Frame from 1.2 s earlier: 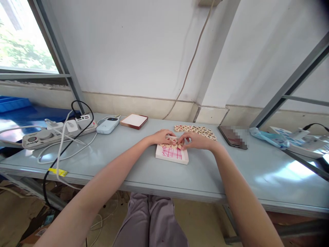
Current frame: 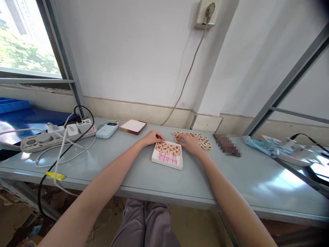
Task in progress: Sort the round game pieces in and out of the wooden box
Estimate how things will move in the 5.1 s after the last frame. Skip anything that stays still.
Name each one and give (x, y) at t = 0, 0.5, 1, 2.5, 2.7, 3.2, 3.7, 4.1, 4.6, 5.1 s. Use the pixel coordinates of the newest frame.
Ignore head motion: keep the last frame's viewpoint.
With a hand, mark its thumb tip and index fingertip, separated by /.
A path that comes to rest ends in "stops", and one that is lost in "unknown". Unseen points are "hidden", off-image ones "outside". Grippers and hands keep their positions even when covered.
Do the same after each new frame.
round wooden piece, red character: (178, 139) (162, 145) (161, 151) (158, 149) stops
round wooden piece, red character: hidden hidden hidden hidden hidden hidden hidden (181, 141) (173, 151) (171, 151)
left hand: (166, 142)/(165, 142) (163, 139)/(162, 140) (164, 139)/(163, 140) (164, 144)/(165, 141) (164, 144)/(165, 142) (164, 144)/(165, 141) (167, 146)/(166, 140) (167, 149)/(166, 140) stops
right hand: (178, 141)/(178, 141) (165, 150)/(162, 145) (161, 151)/(160, 153) (168, 151)/(165, 145) (169, 151)/(168, 146) (168, 151)/(164, 147) (185, 141)/(182, 136) (183, 139)/(183, 139) (176, 153)/(173, 149) (174, 154)/(176, 153)

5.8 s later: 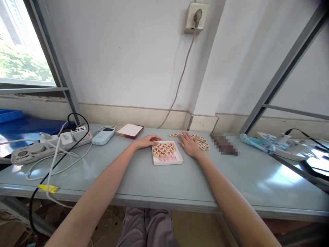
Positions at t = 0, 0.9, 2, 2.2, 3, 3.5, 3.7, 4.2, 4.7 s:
round wooden piece, red character: hidden (181, 146) (172, 148) (172, 153) stops
round wooden piece, red character: hidden hidden hidden hidden hidden hidden (179, 143) (160, 154) (154, 156)
right hand: (180, 141)/(179, 135) (180, 145)/(181, 146) (172, 149)/(170, 147) (177, 138)/(173, 137) (181, 143)/(178, 144) (176, 143)/(173, 141) (178, 142)/(178, 142) (159, 153)/(160, 156) (172, 140)/(170, 141)

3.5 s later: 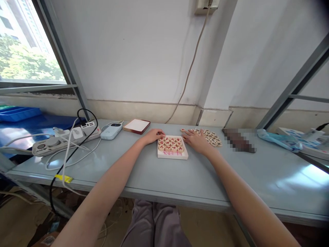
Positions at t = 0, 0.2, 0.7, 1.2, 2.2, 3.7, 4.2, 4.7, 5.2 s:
round wooden piece, red character: hidden (187, 139) (167, 150) (162, 152) stops
round wooden piece, red character: (182, 130) (182, 130) (182, 130) (180, 133) (194, 154) (169, 151) stops
round wooden piece, red character: hidden hidden hidden hidden hidden hidden hidden (191, 137) (177, 150)
right hand: (185, 139)/(181, 137) (187, 138)/(187, 138) (167, 149)/(167, 152) (180, 135)/(178, 137) (187, 138)/(188, 136) (170, 150)/(173, 154) (191, 135)/(194, 130) (192, 138)/(190, 137) (179, 151)/(174, 148)

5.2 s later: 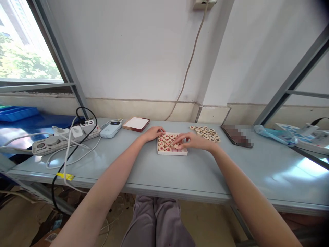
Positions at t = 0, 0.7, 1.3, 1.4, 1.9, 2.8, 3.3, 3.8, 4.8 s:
round wooden piece, red character: hidden hidden hidden hidden (190, 135) (183, 146) (184, 152) stops
right hand: (179, 147)/(173, 144) (183, 131)/(183, 132) (186, 133)/(187, 127) (186, 133)/(187, 126) (190, 136)/(187, 136) (182, 145)/(180, 144) (190, 132)/(193, 127) (190, 133)/(188, 131) (193, 133)/(190, 132)

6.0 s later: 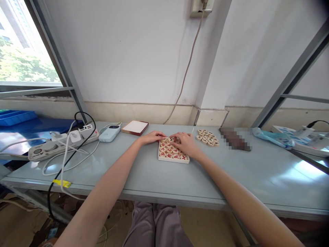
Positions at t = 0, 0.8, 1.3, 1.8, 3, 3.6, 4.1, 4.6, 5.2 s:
round wooden piece, black character: hidden (197, 133) (186, 134) (175, 140) stops
round wooden piece, black character: hidden hidden hidden hidden (191, 137) (180, 140) stops
round wooden piece, black character: hidden hidden hidden hidden hidden hidden hidden (191, 138) (168, 140)
right hand: (171, 141)/(171, 139) (199, 139)/(197, 137) (186, 136)/(186, 134) (175, 142)/(175, 139) (190, 139)/(189, 138) (181, 143)/(178, 141) (194, 138)/(198, 132) (193, 139)/(189, 136) (167, 146)/(164, 133)

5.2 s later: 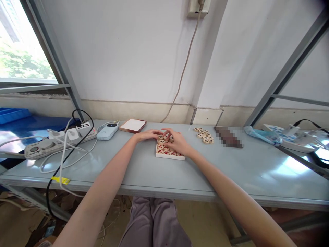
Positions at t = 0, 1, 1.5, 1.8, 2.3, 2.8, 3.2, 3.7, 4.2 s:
round wooden piece, black character: (166, 138) (160, 142) stops
round wooden piece, black character: hidden hidden hidden (196, 134) (173, 137) (168, 141) stops
round wooden piece, black character: hidden hidden hidden hidden hidden hidden hidden (195, 134) (179, 134)
right hand: (165, 143)/(162, 131) (197, 138)/(195, 135) (199, 137)/(191, 134) (201, 138)/(196, 137) (174, 138)/(172, 134) (170, 143)/(167, 138) (171, 141)/(168, 139) (197, 137)/(195, 135) (181, 135)/(179, 133)

